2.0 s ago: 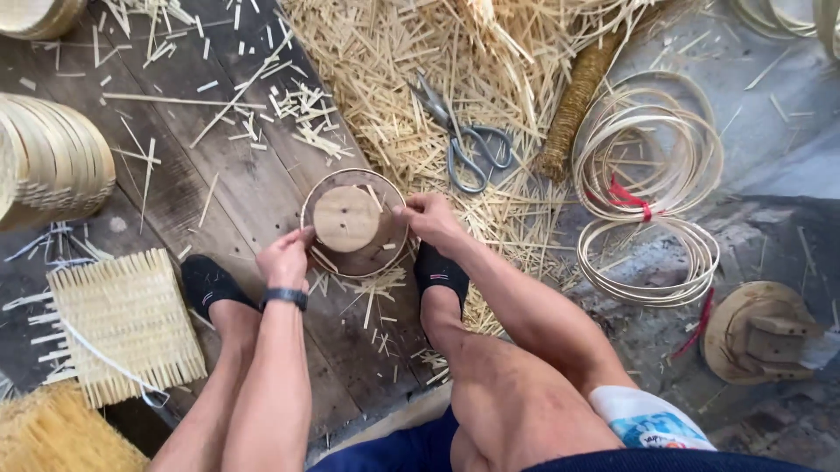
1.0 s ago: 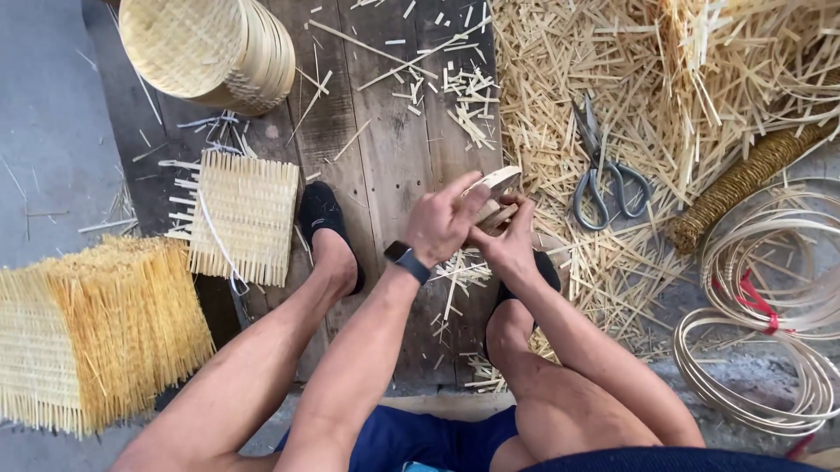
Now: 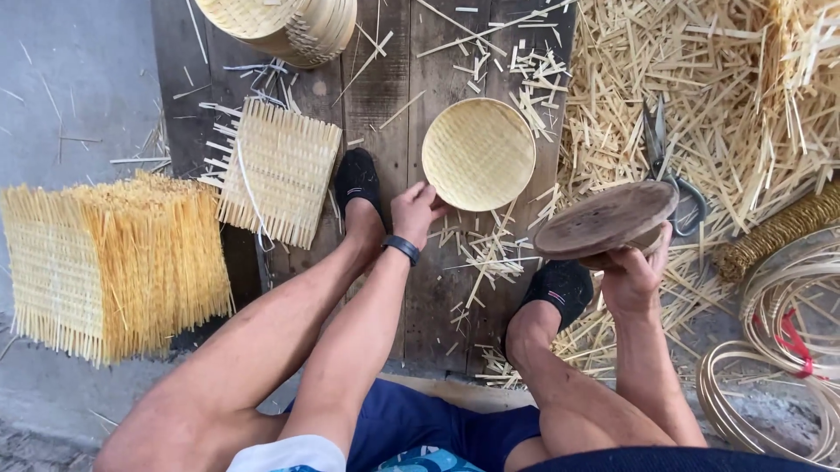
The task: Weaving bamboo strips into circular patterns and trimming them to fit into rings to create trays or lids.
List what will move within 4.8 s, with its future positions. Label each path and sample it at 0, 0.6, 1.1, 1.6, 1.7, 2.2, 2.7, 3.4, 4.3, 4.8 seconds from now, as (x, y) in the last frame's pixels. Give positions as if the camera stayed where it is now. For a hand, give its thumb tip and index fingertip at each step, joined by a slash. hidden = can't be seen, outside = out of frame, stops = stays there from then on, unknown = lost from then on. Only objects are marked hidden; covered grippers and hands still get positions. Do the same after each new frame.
round wooden mold with knob: (606, 223) (601, 227) (586, 231) (506, 194) (489, 186) (475, 163) (475, 163) (475, 163) hidden hidden
round woven bamboo tray: (479, 155) outside outside outside stops
square woven bamboo mat: (280, 173) (280, 173) (280, 173) (280, 173) (280, 173) (264, 161) (255, 160) (243, 152) (509, 169) (491, 171)
left hand: (427, 186)/(427, 174) (348, 62)/(364, 47) (278, 33)/(283, 12) (467, 173)/(462, 160) (438, 166)/(436, 148) (314, 193)/(279, 162) (310, 196)/(268, 171) (284, 192)/(273, 184) (457, 217)/(484, 199) (438, 173)/(431, 165)
right hand: (620, 253)/(642, 209) (614, 251)/(640, 210) (601, 255)/(623, 215) (563, 187)/(540, 178) (547, 191)/(537, 183) (526, 205)/(519, 208) (528, 210)/(518, 212) (529, 204)/(521, 206) (552, 177)/(557, 173) (529, 176)/(544, 168)

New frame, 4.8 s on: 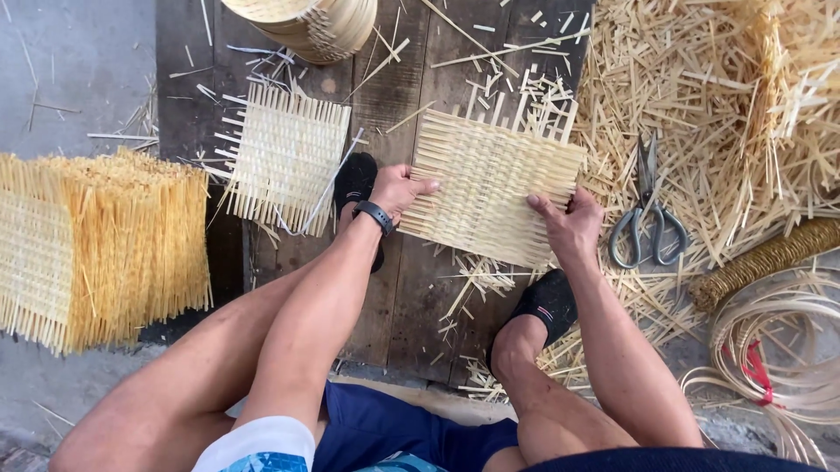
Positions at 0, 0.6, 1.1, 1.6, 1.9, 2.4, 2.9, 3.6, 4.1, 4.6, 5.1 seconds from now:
square woven bamboo mat: (491, 187) (480, 190) (499, 181) (513, 160) stops
large metal scissors: (647, 207) (647, 207) (647, 207) (647, 207) (657, 166) (725, 361) (729, 359) (718, 364) (663, 264) (652, 276) (652, 276)
left hand: (437, 185)/(431, 176) (460, 241)/(457, 240) (462, 233)/(461, 235) (496, 276)/(490, 266) (488, 288)/(485, 283) (483, 282)/(483, 282) (485, 283)/(485, 283) (487, 284)/(486, 283) (492, 282)/(492, 282) (478, 293)/(479, 295) (476, 292)/(477, 293)
right hand: (530, 196)/(544, 190) (522, 193)/(539, 187) (750, 327)/(766, 331) (736, 329)/(740, 327) (623, 219)/(672, 199) (697, 338)/(669, 339) (737, 348)/(695, 342) (721, 342)/(682, 344) (628, 287)/(642, 293) (838, 198)/outside outside

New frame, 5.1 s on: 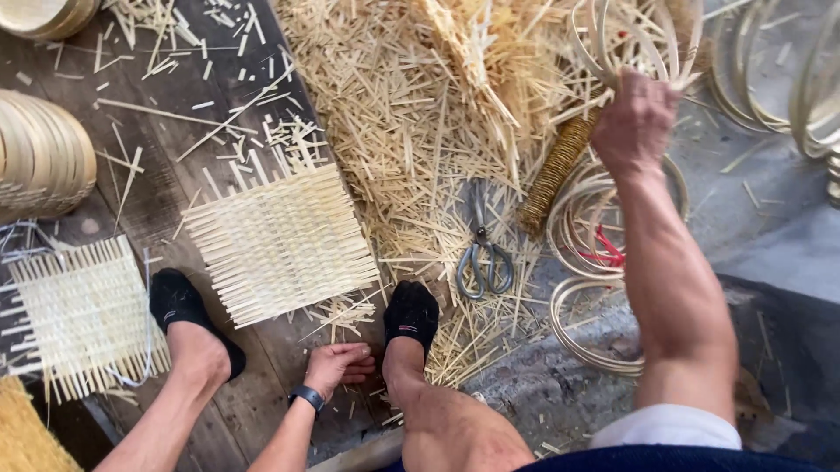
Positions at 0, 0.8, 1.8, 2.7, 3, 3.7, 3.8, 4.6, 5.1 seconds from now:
thin bamboo ring: (633, 33) (749, 234) (338, 321) (378, 304) (313, 234) (293, 242) (291, 244) (319, 223) (326, 218)
left hand: (362, 349)/(367, 348) (374, 349)/(365, 349) (275, 244)/(343, 259) (299, 221)/(319, 266) (191, 206)/(218, 205) (199, 209)/(220, 231) (202, 211)/(225, 229) (273, 235)/(266, 234) (281, 231)/(276, 231)
right hand: (626, 109)/(619, 98) (663, 258)/(668, 267) (333, 274)/(325, 248) (322, 238)/(328, 226) (378, 128)/(373, 161) (341, 187)/(343, 207) (335, 203)/(339, 195) (365, 207)/(365, 199) (368, 205)/(371, 195)

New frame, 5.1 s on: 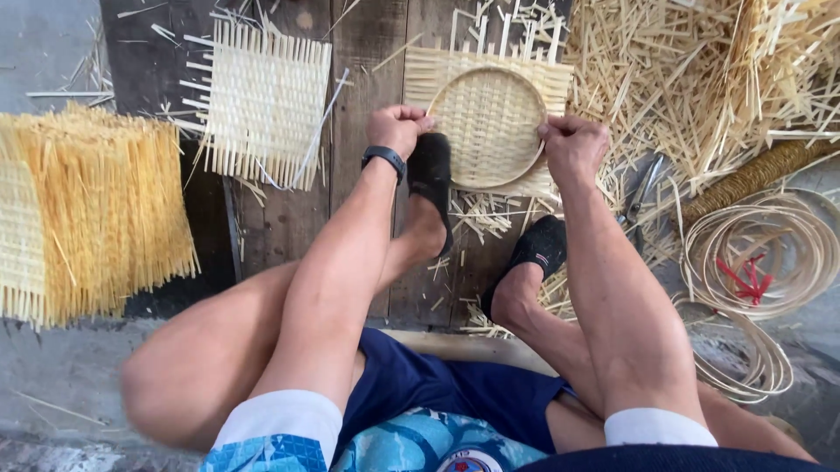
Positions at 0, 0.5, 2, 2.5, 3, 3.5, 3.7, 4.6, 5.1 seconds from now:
square woven bamboo mat: (486, 125) (486, 125) (499, 126) (509, 114) (517, 100) (521, 107) (509, 123) (495, 113) (490, 123)
thin bamboo ring: (487, 127) (489, 136) (494, 143) (496, 135) (498, 121) (489, 133) (485, 158) (481, 156) (478, 153)
left hand: (430, 122)/(424, 119) (432, 128)/(426, 124) (495, 70)/(501, 68) (494, 54)/(505, 51) (480, 55)/(499, 54) (489, 67)/(495, 67) (480, 95)/(483, 99) (438, 128)/(422, 119) (429, 123)/(432, 128)
right hand: (545, 131)/(552, 122) (542, 139)/(550, 132) (482, 190)/(476, 207) (481, 185)/(477, 199) (481, 182)/(480, 201) (483, 177)/(481, 192) (507, 102)/(509, 96) (448, 98)/(474, 107) (443, 90)/(492, 96)

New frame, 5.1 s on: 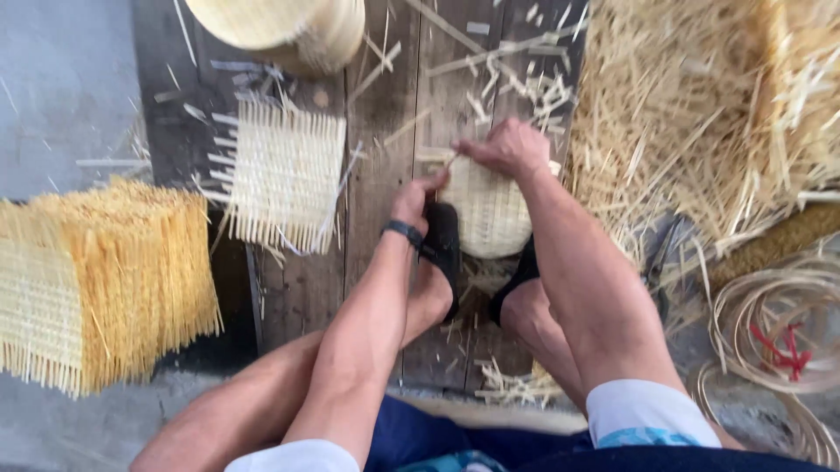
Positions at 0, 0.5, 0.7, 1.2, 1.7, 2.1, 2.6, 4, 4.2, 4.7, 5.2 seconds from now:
round wooden mold with knob: hidden hidden hidden (534, 155) (502, 185) (511, 200) (516, 204) (526, 201) (518, 191) (520, 193) (521, 198)
square woven bamboo mat: (490, 203) (495, 185) (500, 178) (548, 180) (497, 181) (506, 195) (514, 200) stops
large metal scissors: (663, 260) (663, 260) (663, 260) (646, 269) (643, 279) (621, 291) (585, 212) (592, 187) (602, 193) (607, 198) (598, 198)
thin bamboo ring: (491, 201) (492, 184) (499, 178) (538, 171) (500, 186) (509, 200) (514, 204) (525, 200) stops
left hand: (442, 171)/(446, 175) (469, 123)/(464, 136) (474, 129)/(469, 148) (533, 204)/(523, 194) (520, 228)/(524, 155) (524, 238)/(537, 171) (518, 243)/(539, 184) (509, 241)/(554, 185) (526, 233)/(543, 175) (521, 229)/(532, 167) (545, 229)/(518, 161)
right hand: (454, 146)/(504, 146) (753, 212)/(766, 213) (806, 313)/(802, 303) (621, 297)/(651, 292) (609, 307)/(611, 303) (597, 299)/(606, 310) (580, 235)/(623, 222) (604, 206)/(635, 194) (620, 208)/(640, 211) (616, 219)/(640, 214) (606, 215)/(636, 207)

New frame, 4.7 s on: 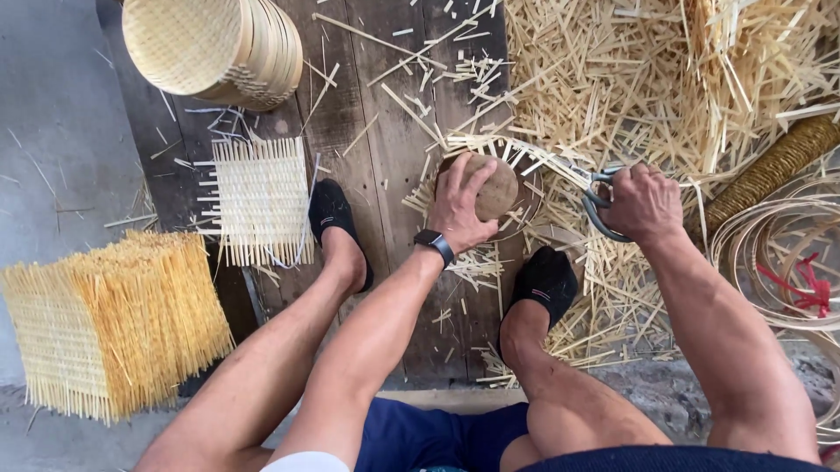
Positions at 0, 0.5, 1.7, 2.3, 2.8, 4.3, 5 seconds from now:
round wooden mold with knob: (486, 190) (486, 195) (479, 201) (479, 201) (479, 208) (486, 228) (487, 204)
square woven bamboo mat: (482, 187) (482, 192) (479, 201) (479, 201) (479, 208) (485, 226) (487, 202)
large metal scissors: (585, 181) (573, 183) (557, 186) (565, 185) (597, 175) (618, 183) (618, 183)
thin bamboo ring: (486, 191) (484, 195) (478, 201) (479, 200) (478, 208) (485, 226) (487, 202)
left hand: (494, 225)/(491, 164) (516, 222)/(475, 160) (501, 237)/(493, 174) (494, 239)/(494, 179) (491, 250)/(499, 192) (447, 208)/(441, 201) (462, 228)/(464, 222)
right hand: (598, 201)/(625, 192) (584, 199)/(617, 186) (580, 200)/(599, 188) (576, 201)/(605, 186) (604, 206)/(627, 204) (528, 231)/(528, 234) (527, 223)/(519, 229)

